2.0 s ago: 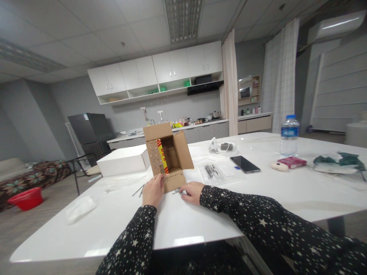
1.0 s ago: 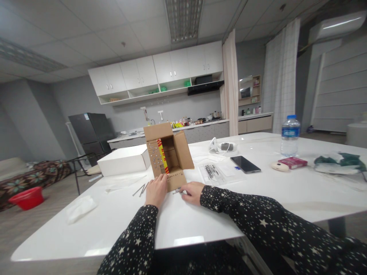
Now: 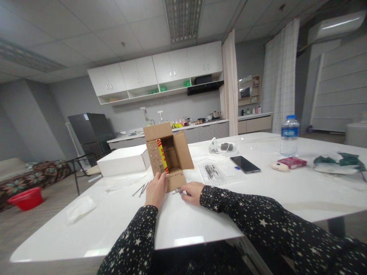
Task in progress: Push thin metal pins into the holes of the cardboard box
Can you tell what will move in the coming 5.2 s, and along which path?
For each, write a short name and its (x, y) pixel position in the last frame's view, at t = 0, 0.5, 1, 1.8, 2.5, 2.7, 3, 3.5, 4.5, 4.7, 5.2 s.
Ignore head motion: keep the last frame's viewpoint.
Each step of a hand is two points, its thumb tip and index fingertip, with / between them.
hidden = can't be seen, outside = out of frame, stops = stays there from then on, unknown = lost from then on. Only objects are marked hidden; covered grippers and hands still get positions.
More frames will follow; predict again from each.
left hand: (166, 179)/(167, 174) (166, 178)/(165, 177) (167, 178)/(166, 178) (175, 188)/(175, 189) (178, 191)/(178, 191) (178, 190)/(179, 192) (177, 191)/(177, 192) (175, 192)/(177, 192) (174, 194)/(175, 194) (174, 194)/(175, 193) (173, 186)/(174, 185)

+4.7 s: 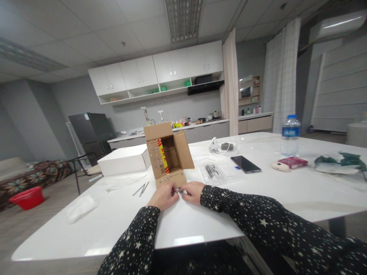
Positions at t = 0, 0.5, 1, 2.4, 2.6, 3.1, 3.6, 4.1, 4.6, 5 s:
thin metal pin: (175, 191) (173, 184) (170, 179) (170, 179) (169, 178) stops
left hand: (175, 193)/(175, 193) (173, 185)/(174, 185) (171, 182)/(172, 180) (170, 182)/(172, 179) (169, 181)/(170, 179) stops

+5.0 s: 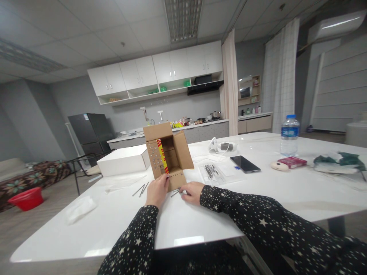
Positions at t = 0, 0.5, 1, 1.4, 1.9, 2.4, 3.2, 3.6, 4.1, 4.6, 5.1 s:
left hand: (169, 179)/(168, 178) (167, 179)/(167, 178) (167, 179)/(168, 177) (167, 179)/(167, 176) (168, 179)/(168, 178) (177, 187)/(178, 188) (177, 188)/(178, 190) (178, 187)/(178, 188) (174, 177)/(175, 184) (165, 174)/(173, 181) (163, 176)/(172, 180)
right hand: (184, 197)/(180, 194) (183, 196)/(180, 194) (184, 196)/(180, 194) (184, 197)/(180, 194) (184, 196)/(180, 194) (183, 197)/(179, 194) (183, 196)/(180, 194) (184, 196)/(179, 194) (183, 197)/(180, 194) (184, 196)/(180, 194) (179, 183)/(177, 194)

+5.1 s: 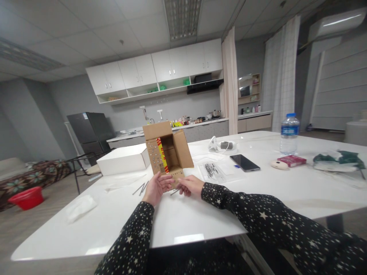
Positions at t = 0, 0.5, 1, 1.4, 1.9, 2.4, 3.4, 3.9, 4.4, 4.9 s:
left hand: (162, 173)/(172, 177) (162, 175)/(172, 178) (159, 173)/(171, 177) (158, 173)/(170, 176) (157, 172)/(170, 174) (155, 172)/(168, 172) (154, 173)/(167, 174) (168, 178)/(168, 177) (175, 182)/(171, 185) (180, 193)/(177, 194)
right hand: (178, 180)/(177, 190) (185, 170)/(175, 184) (191, 167)/(177, 180) (194, 166)/(180, 175) (197, 164)/(182, 172) (195, 163)/(175, 173) (195, 163)/(176, 174) (194, 165)/(178, 177) (193, 165)/(180, 177) (190, 170)/(184, 177)

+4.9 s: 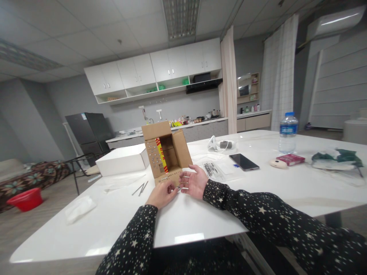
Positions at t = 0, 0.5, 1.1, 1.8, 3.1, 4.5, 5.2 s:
thin metal pin: (175, 191) (177, 189) (177, 189) (177, 187) (175, 173) (166, 170) (167, 171)
left hand: (179, 190)/(176, 191) (178, 191)/(177, 191) (177, 191)/(178, 192) (178, 187)/(180, 184) (174, 178)/(175, 179) (166, 171)/(166, 169) (168, 172)/(168, 171)
right hand: (188, 167)/(182, 174) (188, 174)/(186, 175) (188, 176)/(187, 176) (187, 170)/(184, 175) (178, 174)/(184, 178) (183, 193)/(184, 190) (184, 193)/(183, 190)

